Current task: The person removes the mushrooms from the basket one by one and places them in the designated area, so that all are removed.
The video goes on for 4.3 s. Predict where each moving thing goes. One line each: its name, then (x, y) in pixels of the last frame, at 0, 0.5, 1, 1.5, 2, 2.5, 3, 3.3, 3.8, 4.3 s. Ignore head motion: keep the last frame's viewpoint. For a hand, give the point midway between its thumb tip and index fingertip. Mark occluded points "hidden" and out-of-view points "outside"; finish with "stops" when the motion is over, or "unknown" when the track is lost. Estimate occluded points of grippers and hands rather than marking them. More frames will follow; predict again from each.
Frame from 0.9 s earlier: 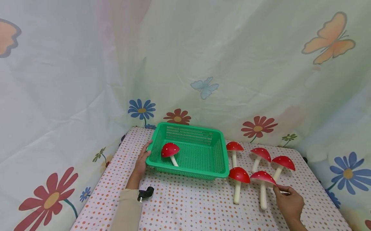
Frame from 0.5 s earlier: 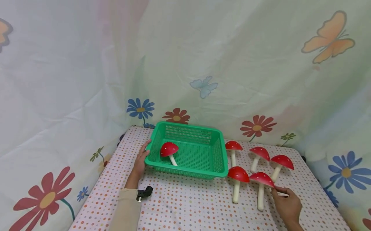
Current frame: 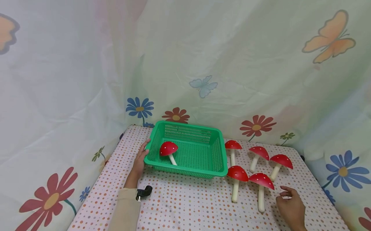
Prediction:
red-capped toy mushroom with white stem: (170, 152) (170, 152) (170, 152) (170, 152) (170, 152) (170, 152) (167, 150) (169, 148) (190, 132) (265, 157)
right hand: (290, 192) (259, 161) (216, 140) (197, 142) (187, 148) (184, 148) (182, 146) (185, 143) (209, 130) (282, 157)

